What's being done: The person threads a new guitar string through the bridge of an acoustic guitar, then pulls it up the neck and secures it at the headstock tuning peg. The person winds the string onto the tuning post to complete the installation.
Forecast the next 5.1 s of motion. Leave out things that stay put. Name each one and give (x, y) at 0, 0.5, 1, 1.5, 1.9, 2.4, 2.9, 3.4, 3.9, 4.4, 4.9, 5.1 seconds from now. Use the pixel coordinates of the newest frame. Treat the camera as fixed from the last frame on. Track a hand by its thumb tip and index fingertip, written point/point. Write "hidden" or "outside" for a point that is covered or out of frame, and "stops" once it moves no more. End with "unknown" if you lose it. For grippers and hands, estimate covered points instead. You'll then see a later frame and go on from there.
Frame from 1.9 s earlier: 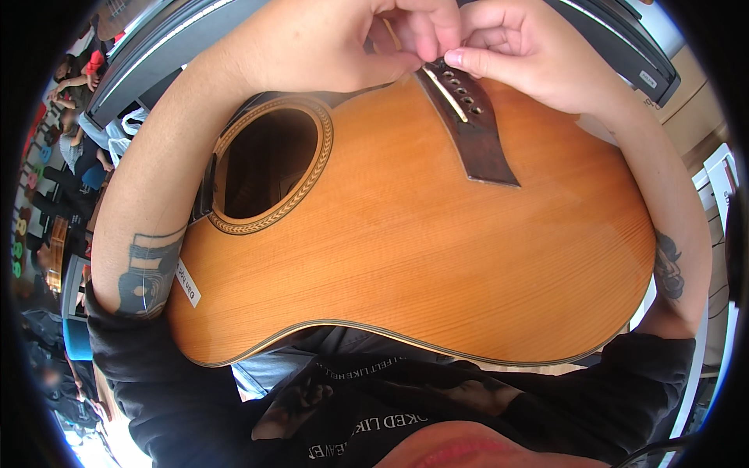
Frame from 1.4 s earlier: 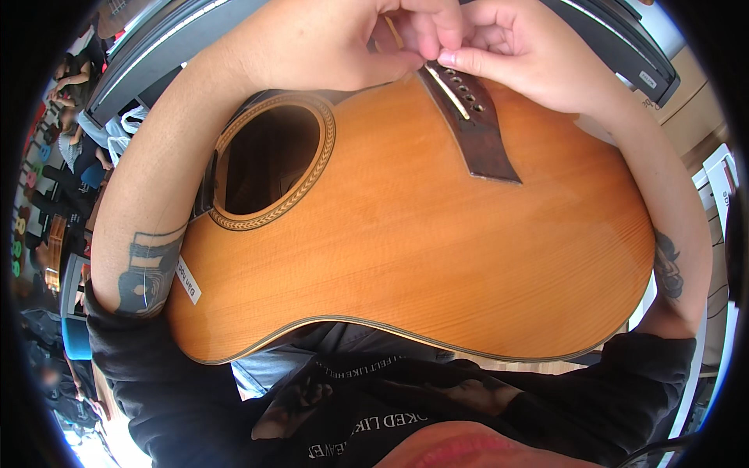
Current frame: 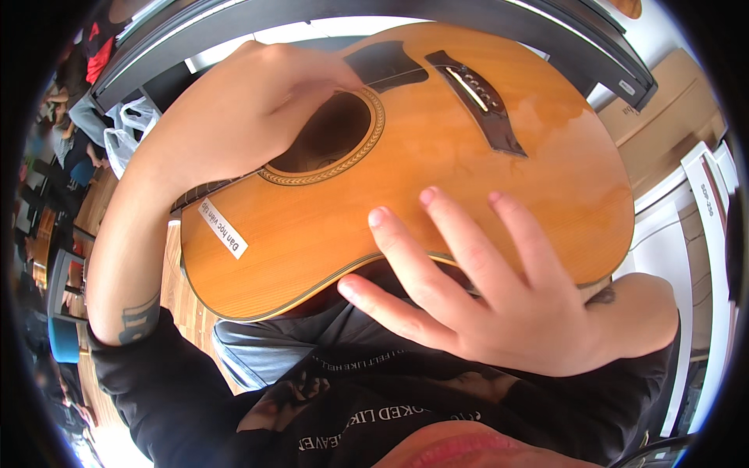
acoustic guitar: (386, 164) (379, 165) (362, 171) (434, 157) (473, 149) (479, 157) (457, 156) (315, 186) stops
thin metal guitar string: (392, 77) (304, 120) (274, 175) (362, 159) (391, 176) (360, 207) (311, 235) (230, 330) (140, 351) (98, 334) (90, 312) (106, 256)
left hand: (327, 86)/(352, 84) (184, 199)/(203, 169) (155, 259)/(134, 227) (224, 239)/(204, 200) (296, 236)/(271, 179) (304, 286)/(272, 223) (262, 307)/(230, 257) (216, 334)/(208, 324) (147, 363)/(130, 359) unknown
right hand: (417, 284)/(360, 263) (324, 274)/(287, 251) (385, 250)/(371, 246) (503, 230)/(509, 222) (531, 218)/(562, 202) (614, 143)/(587, 80) (558, 111)/(518, 55) (277, 348)/(229, 324) (143, 339)/(141, 337) (100, 331)/(102, 327) (103, 330)/(107, 320) (129, 287)/(131, 285)

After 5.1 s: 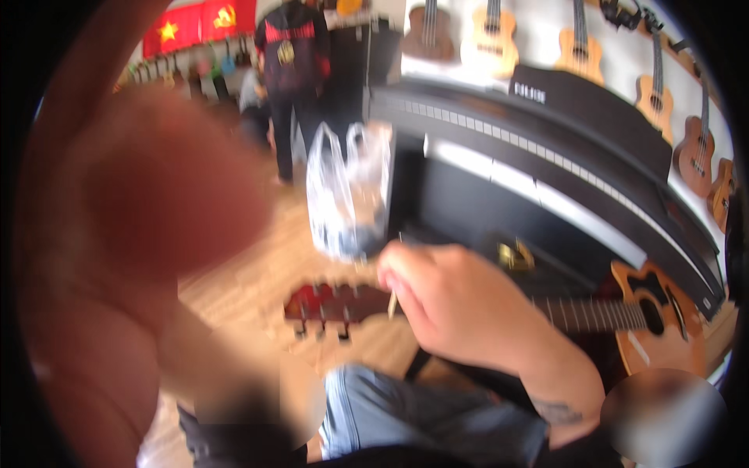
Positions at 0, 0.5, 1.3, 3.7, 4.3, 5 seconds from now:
thin metal guitar string: (399, 239) (364, 240) hidden (310, 265) (307, 284) (306, 275)
left hand: (213, 201)/(207, 190) (165, 183)/(160, 176) (58, 293)/(57, 278) (299, 280)/(298, 268) (298, 290)/(296, 281) (299, 288)/(298, 282)
right hand: (406, 285)/(403, 284) (372, 270)/(369, 268) (391, 336)/(395, 339) (322, 255)/(321, 258) (320, 290)/(318, 283) (307, 270)/(323, 279)

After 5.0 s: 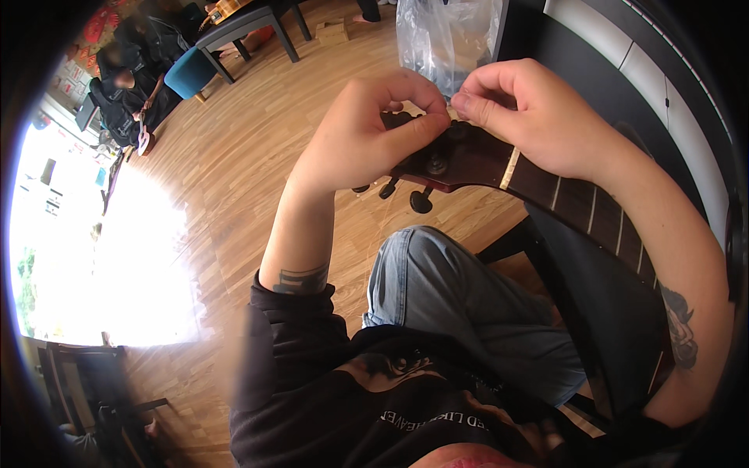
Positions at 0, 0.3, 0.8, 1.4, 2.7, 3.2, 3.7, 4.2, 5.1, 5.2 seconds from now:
thin metal guitar string: (451, 109) (449, 109) (450, 110) (453, 114) (487, 129) (503, 134) (514, 113) (510, 119) (473, 129) (468, 128)
left hand: (437, 123)/(436, 116) (433, 125)/(431, 120) (431, 123)/(429, 120) (434, 127)/(434, 122) (374, 88)/(379, 84) (445, 126)/(464, 126) (453, 114)/(465, 115) (431, 131)/(457, 129) (263, 147)/(281, 127) (326, 144)/(340, 117)
right hand: (455, 102)/(471, 122) (454, 102)/(470, 120) (456, 105)/(473, 123) (460, 110)/(473, 128) (486, 99)/(508, 133) (525, 102)/(563, 135) (527, 99)/(577, 130) (529, 108)/(583, 125) (484, 128)/(495, 135) (474, 121)/(486, 132)

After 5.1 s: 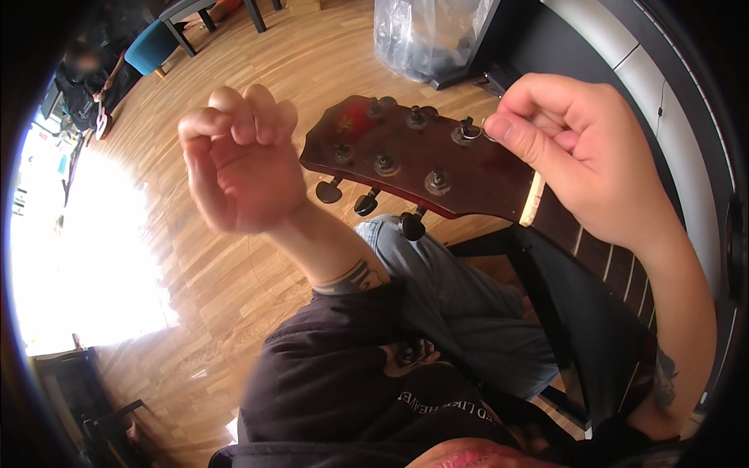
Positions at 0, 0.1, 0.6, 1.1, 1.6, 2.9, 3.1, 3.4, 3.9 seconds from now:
thin metal guitar string: (482, 131) (480, 130) (483, 110) (523, 113) (549, 136) (553, 139) (553, 142) stops
left hand: (208, 144)/(228, 118) (290, 148)/(311, 108) (457, 115)/(460, 105) (282, 42)/(296, 35) (423, 119)/(457, 108) (453, 106)/(457, 129) (451, 117)/(459, 118) (445, 129)/(463, 121) (452, 106)/(471, 142)
right hand: (499, 132)/(508, 141) (491, 124)/(499, 137) (489, 129)/(493, 132) (538, 105)/(555, 124) (578, 139)/(630, 196) (572, 128)/(626, 188) (574, 130)/(628, 185) (581, 128)/(633, 185) (577, 130)/(627, 186)

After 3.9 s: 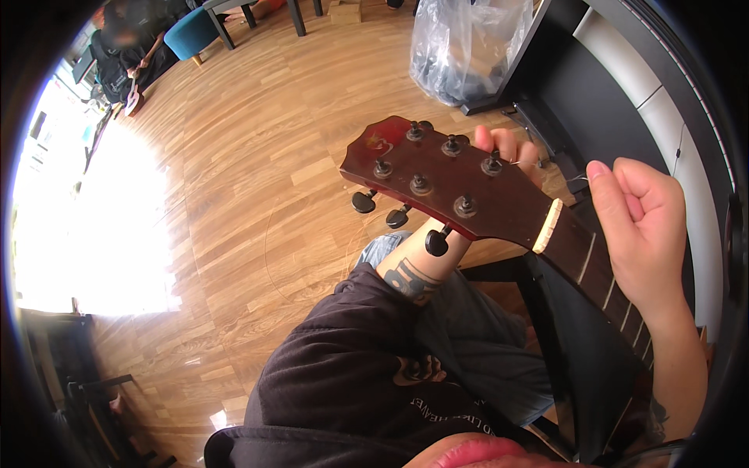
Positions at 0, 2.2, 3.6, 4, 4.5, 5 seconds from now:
thin metal guitar string: (576, 178) (570, 179) hidden (584, 182) (583, 175) (539, 162)
left hand: (481, 134)/(495, 170) (478, 141)/(497, 138) (461, 140)/(490, 147) (451, 143)/(498, 143) (453, 154)/(482, 156) (448, 148)/(486, 148)

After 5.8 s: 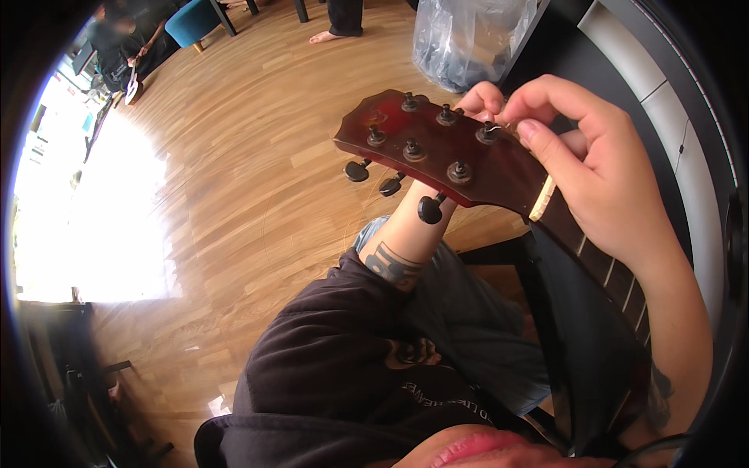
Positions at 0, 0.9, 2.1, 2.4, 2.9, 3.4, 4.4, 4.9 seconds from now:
thin metal guitar string: (503, 126) (512, 135) (520, 133) (510, 123) (508, 122) (508, 124) (507, 135) (510, 135)
left hand: (448, 110)/(490, 104) (454, 121)/(492, 116) (459, 122)/(490, 114) (454, 119)/(485, 122) (446, 104)/(491, 103) (450, 113)/(490, 114) (470, 119)/(496, 122) (479, 119)/(498, 117)
right hand: (532, 126)/(522, 129) (529, 138)/(563, 161) (542, 142)/(546, 128) (546, 128)/(556, 130) (530, 122)/(546, 131) (535, 124)/(539, 124) (535, 129)/(536, 127) (538, 128)/(539, 131)

